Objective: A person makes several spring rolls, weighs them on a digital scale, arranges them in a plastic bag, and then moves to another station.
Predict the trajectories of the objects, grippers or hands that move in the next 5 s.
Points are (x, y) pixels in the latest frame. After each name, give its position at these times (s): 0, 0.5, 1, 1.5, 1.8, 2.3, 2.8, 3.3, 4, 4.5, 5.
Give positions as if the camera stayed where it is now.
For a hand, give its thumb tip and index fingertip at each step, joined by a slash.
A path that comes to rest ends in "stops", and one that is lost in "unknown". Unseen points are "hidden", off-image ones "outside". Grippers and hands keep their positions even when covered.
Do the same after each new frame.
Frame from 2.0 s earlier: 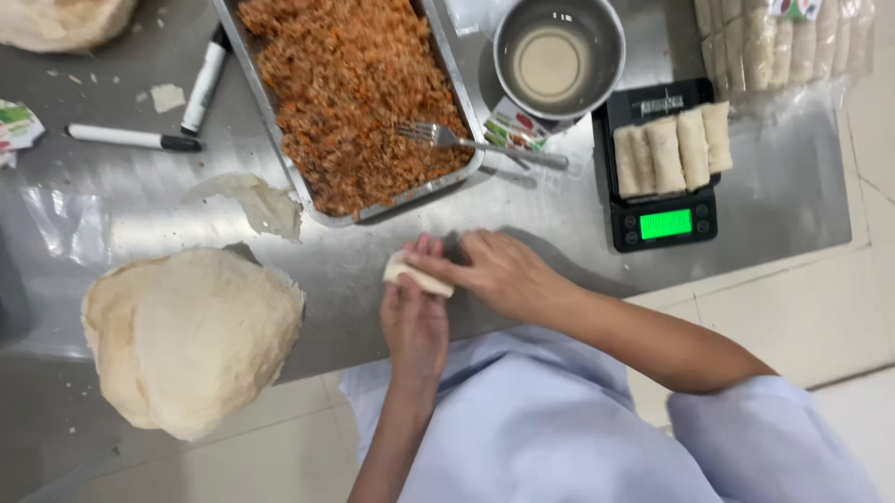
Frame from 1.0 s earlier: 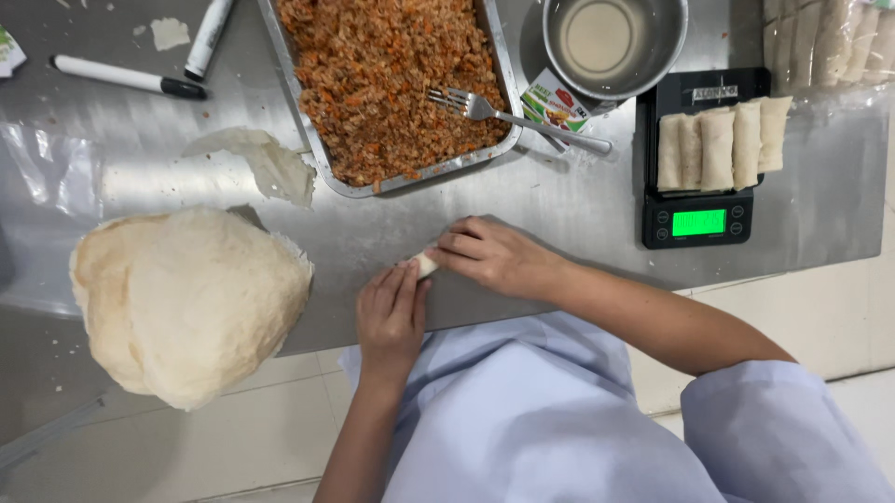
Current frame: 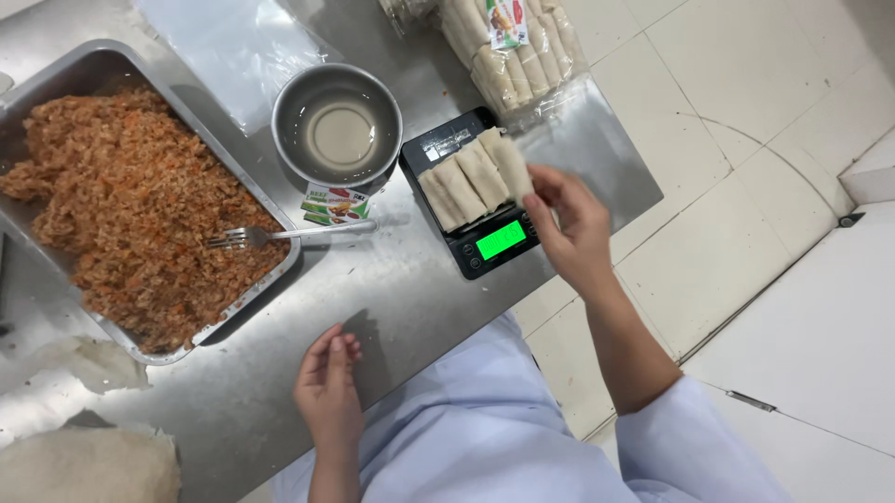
pale spring roll: (513, 169) (495, 162) stops
clear plastic bag: hidden hidden hidden (256, 75) (135, 25) (289, 385) (315, 372) (337, 374) (369, 389) (392, 290) (329, 336)
metal tray of orange filling: (133, 203) (133, 203) (133, 203) (133, 203) (133, 203) (133, 203) (110, 197) (117, 201) stops
left hand: (338, 341)/(339, 328) (203, 430)/(219, 426) (211, 425)/(214, 415) (208, 426)/(210, 415) (202, 434)/(209, 423) (188, 391)/(203, 362) (163, 344)/(165, 330) (372, 414)/(360, 391) (334, 401)/(330, 389) (108, 497)/outside (118, 502)/(94, 484)
right hand: (524, 201)/(520, 176) (473, 71)/(508, 83) unknown

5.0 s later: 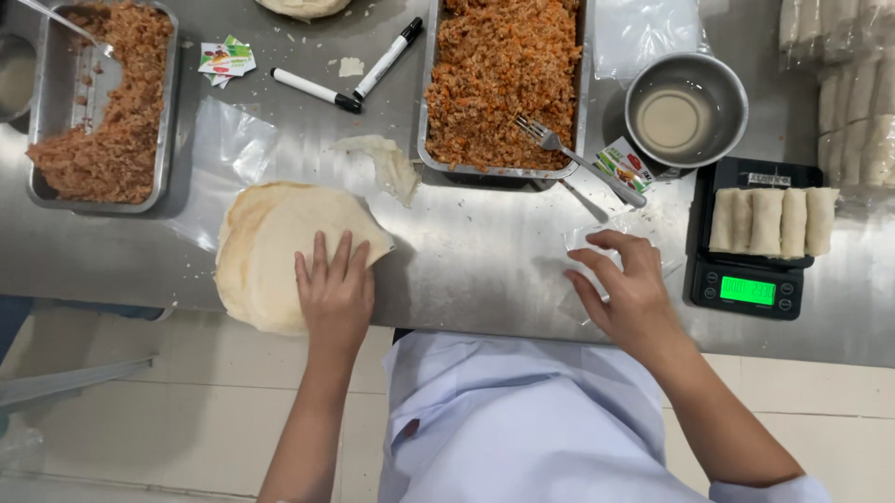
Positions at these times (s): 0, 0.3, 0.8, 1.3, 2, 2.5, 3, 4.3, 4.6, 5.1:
spring roll wrapper: (319, 251) (400, 287) (446, 285) (447, 281) (460, 294) (470, 305) (515, 270) (498, 271) (488, 250) (484, 241)
spring roll wrapper: hidden (398, 293) (447, 289) (449, 286) (463, 304) (465, 326) (391, 312) (287, 260) stops
metal fork: (579, 159) (579, 159) (579, 159) (579, 159) (579, 159) (579, 159) (579, 159) (550, 136) (520, 121) (509, 144)
left hand: (361, 267)/(363, 244) (300, 268)/(332, 247) (418, 352)/(410, 332) (436, 367)/(416, 340) (437, 359)/(417, 339) (416, 342)/(421, 337) (324, 272)/(324, 274) (480, 231)/(476, 212) (451, 197)/(447, 185) (448, 174)/(434, 170)
right hand: (572, 271)/(573, 255) (487, 323)/(485, 306) (452, 333)/(448, 331) (440, 357)/(439, 344) (459, 315)/(459, 319) (470, 264)/(474, 264) (547, 224)/(547, 219) (577, 150)/(576, 141) (549, 125)/(534, 129) (534, 148)/(524, 148)

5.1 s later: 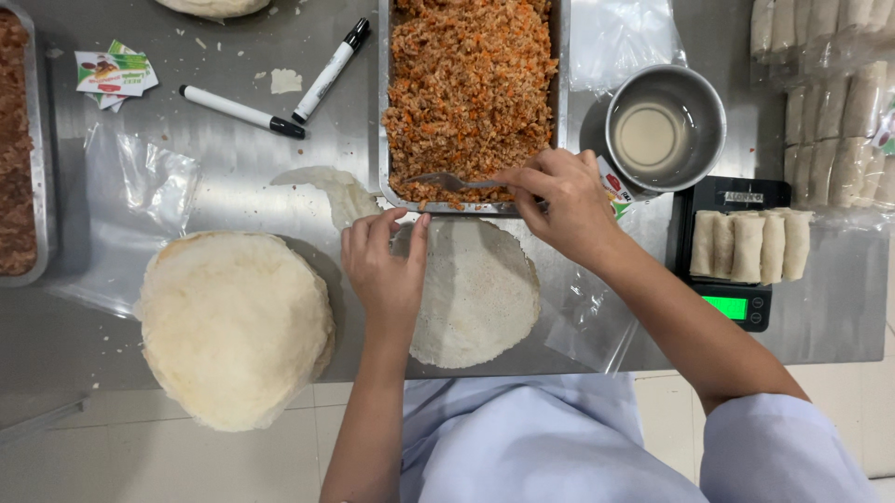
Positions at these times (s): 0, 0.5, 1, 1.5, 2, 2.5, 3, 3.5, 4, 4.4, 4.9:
metal fork: (489, 183) (504, 170) (535, 292) (539, 321) (529, 315) (585, 206) (558, 180) stops
left hand: (421, 216)/(404, 214) (510, 312)/(493, 304) (425, 320)/(420, 301) (477, 344)/(448, 328) (454, 340)/(445, 330) (430, 354)/(440, 345) (434, 356)/(438, 339) (466, 379)/(453, 358) (445, 305)/(438, 303) (440, 315)/(438, 310) (443, 303)/(435, 294)
right hand: (517, 184)/(505, 184) (523, 175)/(510, 167) (561, 296)/(546, 290) (573, 323)/(557, 319) (566, 319)/(550, 312) (628, 224)/(614, 216) (451, 243)/(454, 234) (488, 290)/(486, 285) (493, 318)/(491, 307) (484, 276)/(485, 274) (473, 325)/(475, 299)

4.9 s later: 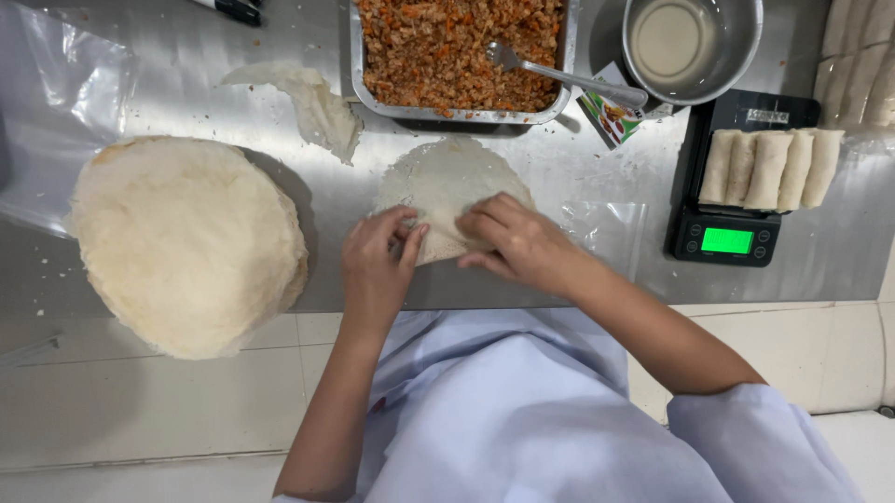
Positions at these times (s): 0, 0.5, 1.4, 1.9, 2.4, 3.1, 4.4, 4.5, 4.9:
spring roll wrapper: (450, 217) (453, 225) (430, 213) (439, 205) (437, 200) (426, 181) (485, 229) (482, 231) (453, 225)
left hand: (426, 228)/(417, 219) (422, 242)/(412, 243) (412, 261)/(413, 254) (437, 235)/(436, 227) (425, 205)/(416, 202) (412, 176)/(399, 168) (489, 217)/(497, 190) (485, 219)/(492, 188) (439, 217)/(448, 193)
right hand: (459, 251)/(462, 222) (485, 221)/(488, 225) (436, 254)/(443, 246) (443, 228)/(450, 224) (443, 200)/(454, 198) (435, 173)/(443, 174) (656, 118)/(680, 98) (654, 151)/(662, 120) (490, 255)/(482, 222)

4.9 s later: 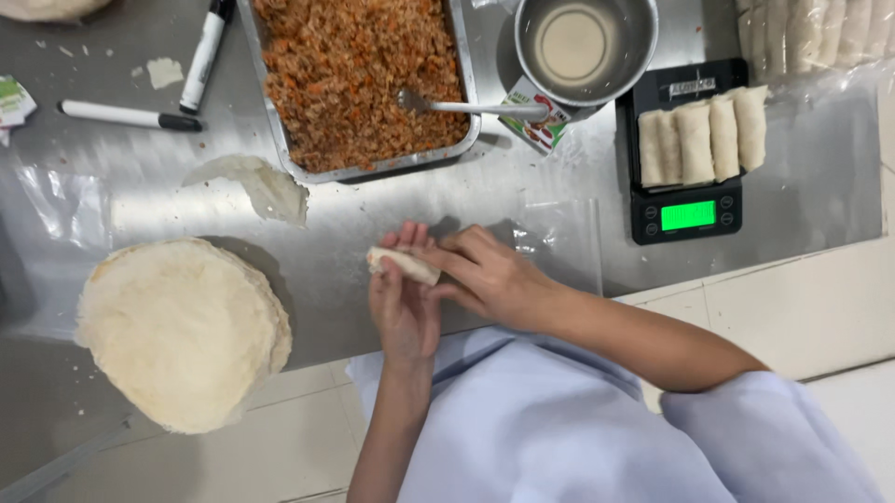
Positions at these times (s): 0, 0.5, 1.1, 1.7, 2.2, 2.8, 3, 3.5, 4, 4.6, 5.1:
spring roll wrapper: (404, 265) (401, 290) (388, 286) (435, 306) (508, 296) (706, 235) (747, 224) (728, 177) (773, 205) (802, 211) (803, 216)
pale spring roll: (650, 149) (650, 149) (650, 149) (650, 149) (650, 149) (650, 149) (652, 159) (571, 164) (660, 158) hidden hidden
pale spring roll: (695, 142) (695, 142) (695, 142) (695, 142) (695, 142) (695, 142) (695, 142) (695, 142) (695, 142) (717, 121) (750, 135)
left hand: (385, 263)/(392, 238) (398, 296)/(386, 284) (394, 296)/(370, 273) (433, 317)/(396, 300) (488, 291)/(469, 255) (710, 212)/(723, 114) (699, 188)/(741, 85) (640, 193)/(588, 119) (714, 189)/(724, 86) (747, 148)/(719, 50) (742, 191)/(778, 68)
right hand: (432, 290)/(417, 262) (410, 275)/(412, 279) (401, 282)/(393, 275) (454, 304)/(438, 284) (528, 289)/(510, 277) (711, 256)/(717, 240) (748, 246)/(749, 233) (729, 205)/(741, 188) (773, 230)/(779, 216) (800, 237)/(808, 225) (804, 240)/(807, 231)

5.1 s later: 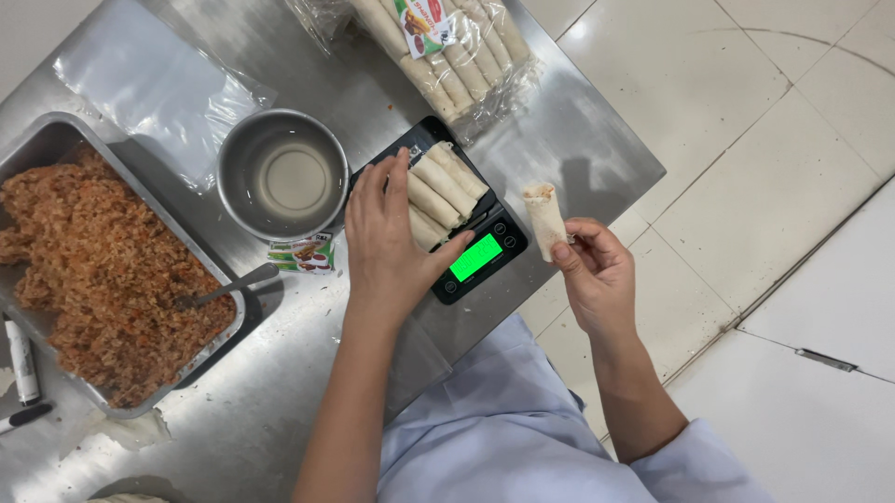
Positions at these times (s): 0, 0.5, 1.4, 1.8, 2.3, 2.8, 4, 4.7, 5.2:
pale spring roll: (459, 170) (459, 170) (459, 170) (459, 170) (455, 172) (361, 196) (254, 480) (197, 473) outside
spring roll wrapper: (545, 221) (550, 218) (541, 211) (537, 194) (522, 192) (467, 218) (452, 190) (428, 199) (428, 199)
pale spring roll: (432, 201) (422, 194) (428, 208) (434, 206) (415, 216) (415, 216) (415, 216) hidden hidden
left hand: (470, 238)/(404, 150) (455, 210)/(409, 153) (464, 221)/(430, 179) (483, 211)/(441, 169) (490, 206)/(430, 136) (390, 227)/(323, 175) (290, 483)/(203, 498) (217, 488)/outside outside
right hand: (556, 243)/(558, 230) (558, 240)/(562, 227) (554, 234)/(557, 215) (551, 215)/(552, 192) (534, 211)/(534, 190) (465, 227)/(471, 202) (471, 218)/(474, 198) (284, 279)/(287, 276) (228, 123)/(220, 122)

